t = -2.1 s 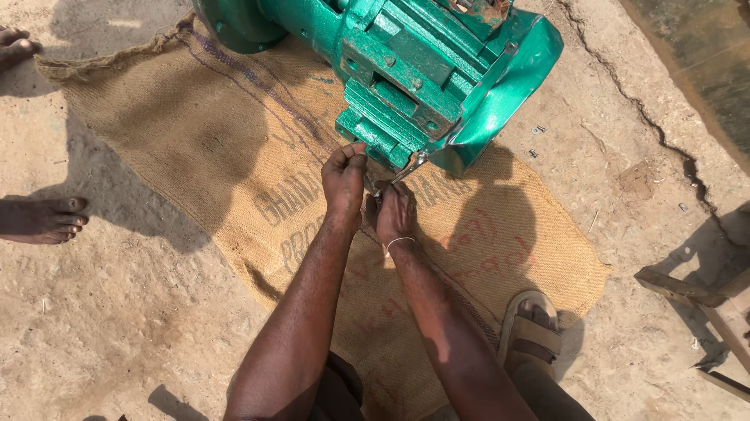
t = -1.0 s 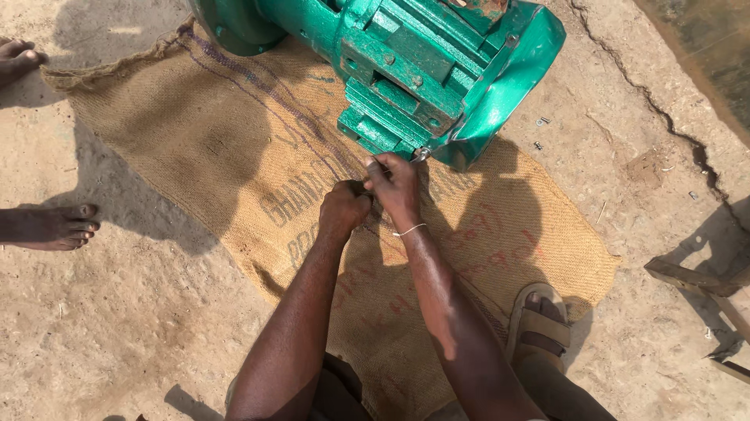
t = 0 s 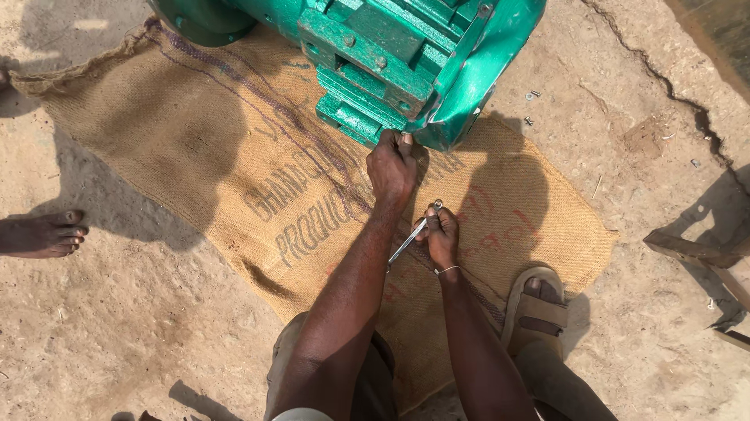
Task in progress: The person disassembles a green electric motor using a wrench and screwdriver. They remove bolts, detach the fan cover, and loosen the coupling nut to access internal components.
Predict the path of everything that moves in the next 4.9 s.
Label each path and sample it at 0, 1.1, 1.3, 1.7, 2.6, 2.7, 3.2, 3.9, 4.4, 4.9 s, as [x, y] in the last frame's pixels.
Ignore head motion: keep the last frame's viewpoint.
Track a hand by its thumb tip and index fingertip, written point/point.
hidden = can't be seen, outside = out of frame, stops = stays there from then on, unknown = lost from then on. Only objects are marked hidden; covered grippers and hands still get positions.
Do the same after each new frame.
left hand: [405, 126]/[402, 140] [394, 131]/[407, 145] [395, 132]/[407, 145] [396, 132]/[402, 142] [391, 134]/[404, 145] stops
right hand: [426, 196]/[419, 203] [422, 205]/[416, 210] [420, 206]/[416, 211] [417, 206]/[415, 211] stops

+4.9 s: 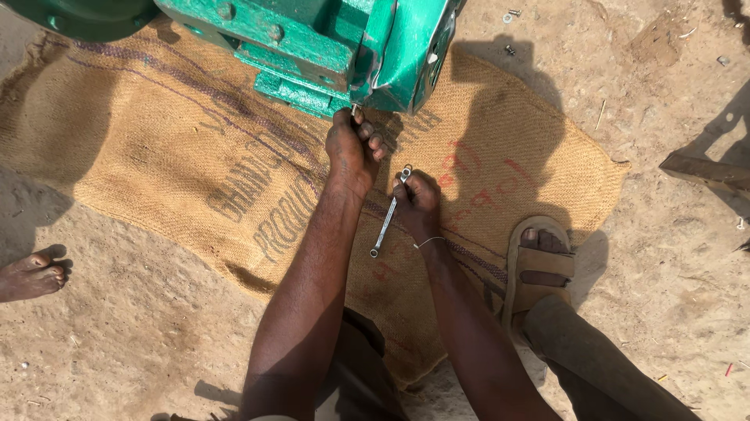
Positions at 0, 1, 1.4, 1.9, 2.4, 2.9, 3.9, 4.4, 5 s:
green electric motor with pump housing: [281, 29] [281, 29] [281, 29] outside outside outside outside outside outside
small bolt with washer: [354, 111] [477, 128] hidden hidden hidden hidden hidden hidden hidden
left hand: [347, 104]/[359, 113] [366, 131]/[359, 135] [273, 107]/[260, 93] outside outside [225, 31]/[224, 47] [204, 28]/[202, 48] [219, 54]/[213, 62] [155, 110]/[140, 118]
right hand: [390, 175]/[391, 183] [478, 95]/[478, 109] [504, 91]/[519, 82] outside outside outside outside outside outside

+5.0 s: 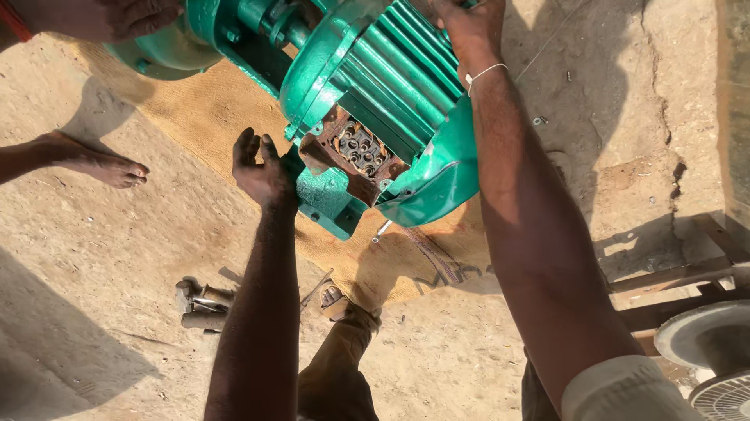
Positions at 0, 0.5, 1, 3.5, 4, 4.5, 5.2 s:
green electric motor with pump housing: [363, 82] [324, 125] [294, 180] [275, 201] stops
long screwdriver with amber handle: hidden hidden [274, 332] [274, 332] [274, 332] [274, 332] [274, 372]
left hand: [267, 134]/[249, 125] [183, 172]/[184, 156] [243, 205]/[236, 199] [271, 317]/[256, 317] [282, 324]/[281, 326] [294, 340]/[279, 344] [309, 382]/[299, 376]
right hand: outside/[443, 2] [368, 55]/[392, 58] [316, 176]/[310, 176] unknown

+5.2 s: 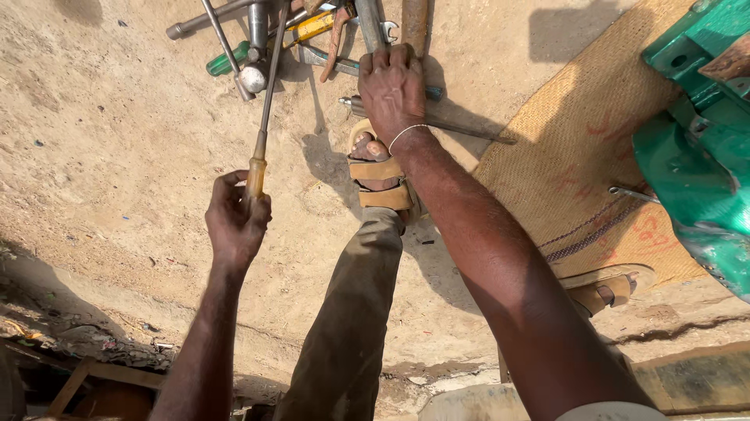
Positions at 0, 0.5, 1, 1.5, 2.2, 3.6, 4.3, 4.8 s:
long screwdriver with amber handle: [260, 146] outside hidden hidden outside outside outside outside
blue steel chisel: [357, 69] [431, 185] outside outside outside outside outside outside
left hand: [261, 199]/[245, 173] outside unknown
right hand: [386, 75]/[381, 45] [437, 227]/[453, 211] outside outside outside outside outside outside

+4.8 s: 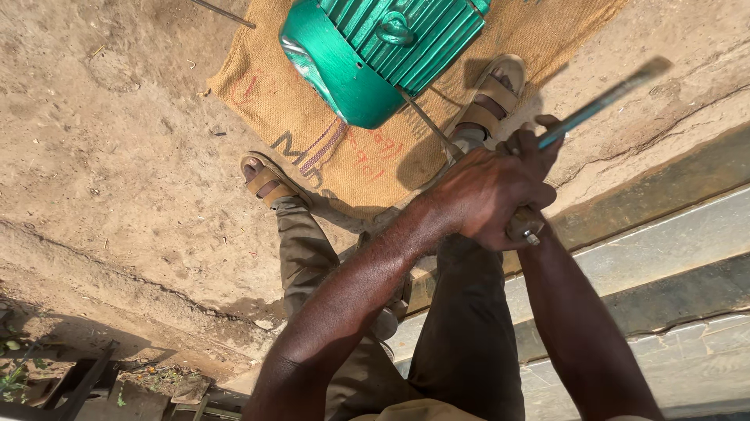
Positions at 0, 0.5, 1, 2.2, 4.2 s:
long screwdriver with amber handle: [451, 150] [435, 154] [367, 81] outside hidden
blue steel chisel: [592, 109] [498, 118] hidden [446, 107] outside
left hand: [524, 240]/[530, 213] [527, 259]/[536, 235] [491, 154]/[456, 126] outside outside
right hand: [544, 130]/[551, 111] [488, 162]/[487, 144] [487, 164]/[489, 164] [457, 154]/[455, 135] outside

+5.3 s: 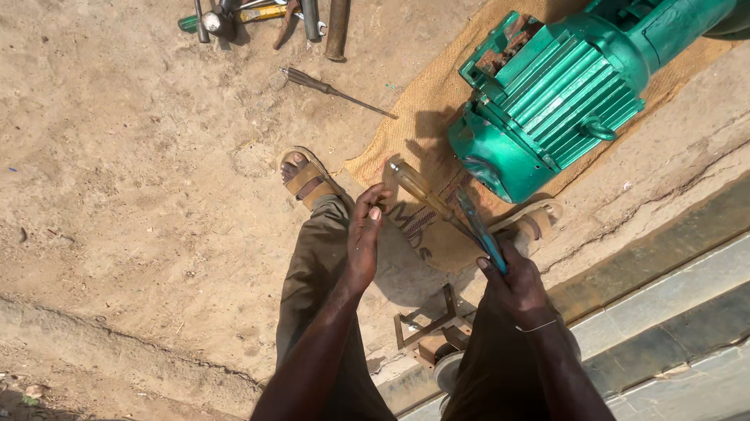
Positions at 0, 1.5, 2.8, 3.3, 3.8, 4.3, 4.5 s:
dented green fan cover: [495, 158] [428, 193] [501, 236] [578, 217] hidden hidden hidden
silver ring wrench: hidden hidden [470, 165] [470, 165] [469, 159] [408, 190] [394, 201]
long screwdriver with amber handle: [436, 205] [504, 223] [504, 223] [504, 223] [507, 217] [507, 214] [485, 227]
blue steel chisel: [482, 232] [509, 233] [509, 233] [509, 233] [508, 235] [500, 228] [477, 241]
left hand: [376, 216]/[381, 193] [424, 149]/[426, 134] [431, 179]/[426, 173] [401, 172]/[395, 164] [441, 167]/[445, 149] [390, 188]/[396, 183] [401, 186]/[405, 179]
right hand: [484, 265]/[492, 257] [482, 231]/[476, 201] [499, 286]/[508, 269] [589, 244]/[595, 253] [504, 223]/[513, 227] [486, 227]/[494, 228] [464, 238]/[475, 241]

